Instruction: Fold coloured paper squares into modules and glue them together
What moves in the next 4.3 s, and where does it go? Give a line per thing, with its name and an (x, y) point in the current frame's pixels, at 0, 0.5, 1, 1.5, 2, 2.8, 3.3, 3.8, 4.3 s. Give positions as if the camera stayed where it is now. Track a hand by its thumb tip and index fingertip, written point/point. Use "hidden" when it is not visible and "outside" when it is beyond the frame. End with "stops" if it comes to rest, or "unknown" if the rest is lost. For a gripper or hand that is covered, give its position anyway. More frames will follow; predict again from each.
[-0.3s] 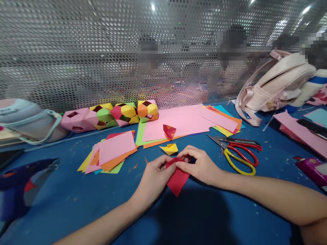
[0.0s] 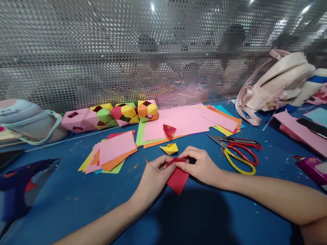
red folded paper module: (177, 178) (181, 176) (179, 171) (176, 166) (180, 163) (178, 168) (177, 170) stops
left hand: (180, 161)/(179, 165) (180, 163)/(175, 170) (176, 161)/(174, 163) (173, 158)/(170, 160) (180, 162)/(176, 162) (178, 158)/(179, 162) (177, 159)/(180, 161) (180, 161)/(180, 163) (181, 161)/(180, 165)
right hand: (179, 162)/(178, 165) (179, 161)/(178, 166) (180, 160)/(179, 164) (180, 161)/(180, 155) (184, 156)/(180, 152) (187, 162)/(184, 163) (183, 161)/(179, 161) (182, 161)/(180, 164) (183, 159)/(182, 166)

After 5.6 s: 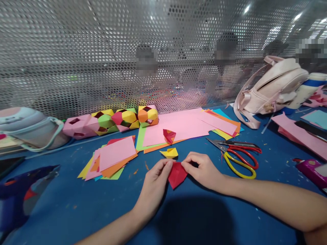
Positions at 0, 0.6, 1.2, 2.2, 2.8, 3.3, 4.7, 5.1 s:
red folded paper module: (177, 174) (179, 176) (179, 175) (178, 175) (184, 167) (194, 160) stops
yellow folded paper module: (170, 153) (170, 153) (170, 153) (170, 153) (170, 153) (173, 155) (177, 180) (174, 176)
left hand: (173, 162)/(177, 161) (176, 165)/(178, 165) (177, 164)/(180, 163) (178, 169)/(176, 170) (168, 159)/(165, 153) (170, 160)/(174, 159) (179, 169)/(180, 170) (174, 167)/(174, 169)
right hand: (184, 162)/(184, 170) (184, 162)/(185, 169) (185, 160)/(183, 166) (184, 171)/(183, 172) (188, 163)/(188, 165) (197, 153)/(194, 148) (182, 170)/(179, 171) (189, 158)/(184, 162)

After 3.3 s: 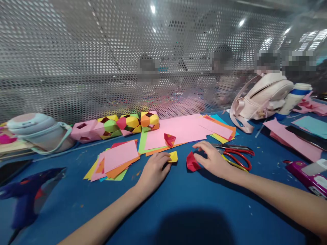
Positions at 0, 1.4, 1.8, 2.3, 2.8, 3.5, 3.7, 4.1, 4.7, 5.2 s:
red folded paper module: (193, 162) (191, 160) (191, 160) (190, 167) (185, 168) (185, 170) (186, 171) (184, 166) (182, 162) (183, 164)
yellow folded paper module: (173, 157) (177, 179) (174, 176) (169, 169) (177, 180) (178, 180) (178, 181) (173, 174) (184, 183) (190, 179)
left hand: (170, 162)/(173, 162) (178, 170)/(179, 171) (174, 167)/(174, 170) (170, 163)/(168, 163) (177, 173)/(179, 175) (177, 173)/(180, 176) (177, 173)/(179, 177) (172, 169)/(172, 170) (179, 177)/(182, 174) (181, 159)/(183, 156)
right hand: (195, 155)/(193, 150) (182, 170)/(179, 172) (187, 159)/(183, 163) (194, 161)/(187, 156) (188, 165)/(183, 164) (183, 165)/(180, 166) (184, 161)/(180, 165) (186, 157)/(183, 159) (187, 174)/(186, 178) (192, 173)/(193, 177)

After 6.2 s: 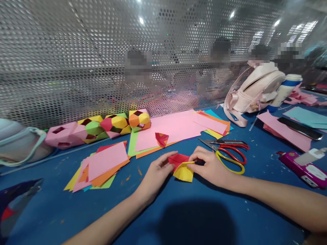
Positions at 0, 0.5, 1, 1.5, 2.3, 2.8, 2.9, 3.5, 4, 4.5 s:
red folded paper module: (177, 161) (179, 167) (177, 168) (178, 170) (177, 167) stops
yellow folded paper module: (184, 171) (182, 167) (178, 168) (179, 168) (175, 165) (175, 168) (175, 166) (175, 167) stops
left hand: (177, 165)/(179, 154) (176, 165)/(182, 154) (176, 163)/(178, 159) (178, 162)/(180, 159) (175, 160)/(176, 161) (177, 160)/(175, 163) (177, 161)/(174, 162) (177, 161)/(178, 160) stops
right hand: (190, 165)/(190, 167) (186, 159)/(186, 161) (180, 164)/(181, 157) (181, 162)/(181, 164) (182, 159)/(184, 160) (182, 161)/(185, 161) (181, 162)/(184, 161) (180, 163)/(181, 162) (181, 162)/(183, 165) (183, 159)/(182, 164)

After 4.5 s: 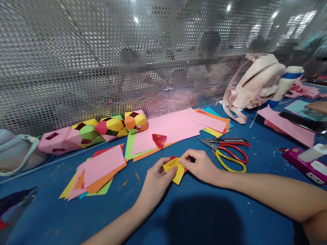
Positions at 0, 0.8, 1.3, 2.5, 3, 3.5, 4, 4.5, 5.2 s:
red folded paper module: (177, 167) (180, 172) (183, 173) (177, 166) (165, 169) (165, 168) (162, 173) (162, 178) (161, 176)
yellow folded paper module: (176, 169) (176, 176) (176, 176) (174, 169) (162, 173) (163, 171) (164, 174) stops
left hand: (178, 166)/(177, 163) (178, 168)/(179, 170) (179, 168)/(180, 166) (176, 164)/(176, 162) (161, 165)/(165, 161) (163, 167)/(165, 165) (164, 168)/(166, 167) (164, 170)/(165, 171) (165, 166)/(168, 169)
right hand: (181, 160)/(181, 165) (179, 165)/(178, 167) (179, 164)/(180, 169) (188, 163)/(185, 160) (167, 163)/(167, 166) (171, 160)/(170, 164) (170, 164)/(168, 168) (167, 168)/(167, 170) (168, 164)/(167, 169)

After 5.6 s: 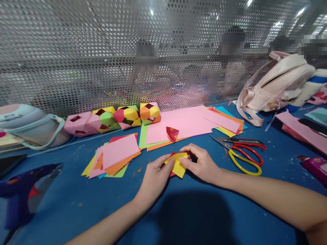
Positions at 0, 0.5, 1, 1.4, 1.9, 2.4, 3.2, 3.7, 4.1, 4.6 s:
red folded paper module: (174, 165) (174, 164) (178, 169) (181, 170) (182, 172) (180, 167) (180, 166) (182, 170) (181, 169) (182, 172)
yellow folded paper module: (178, 165) (174, 162) (177, 167) (177, 170) (177, 172) (176, 168) (175, 168) (177, 173) stops
left hand: (176, 159)/(179, 157) (175, 157)/(175, 158) (177, 161)/(175, 163) (178, 160)/(180, 163) (174, 160)/(179, 161) (175, 161)/(173, 162) (178, 162)/(175, 163) (180, 165)/(181, 166) (180, 163)/(180, 164) (179, 161)/(181, 163)
right hand: (181, 159)/(180, 156) (179, 163)/(182, 161) (182, 159)/(182, 163) (181, 161)/(181, 165) (181, 162)/(180, 166) (180, 163)/(179, 162) (183, 159)/(180, 165) (180, 162)/(176, 163) stops

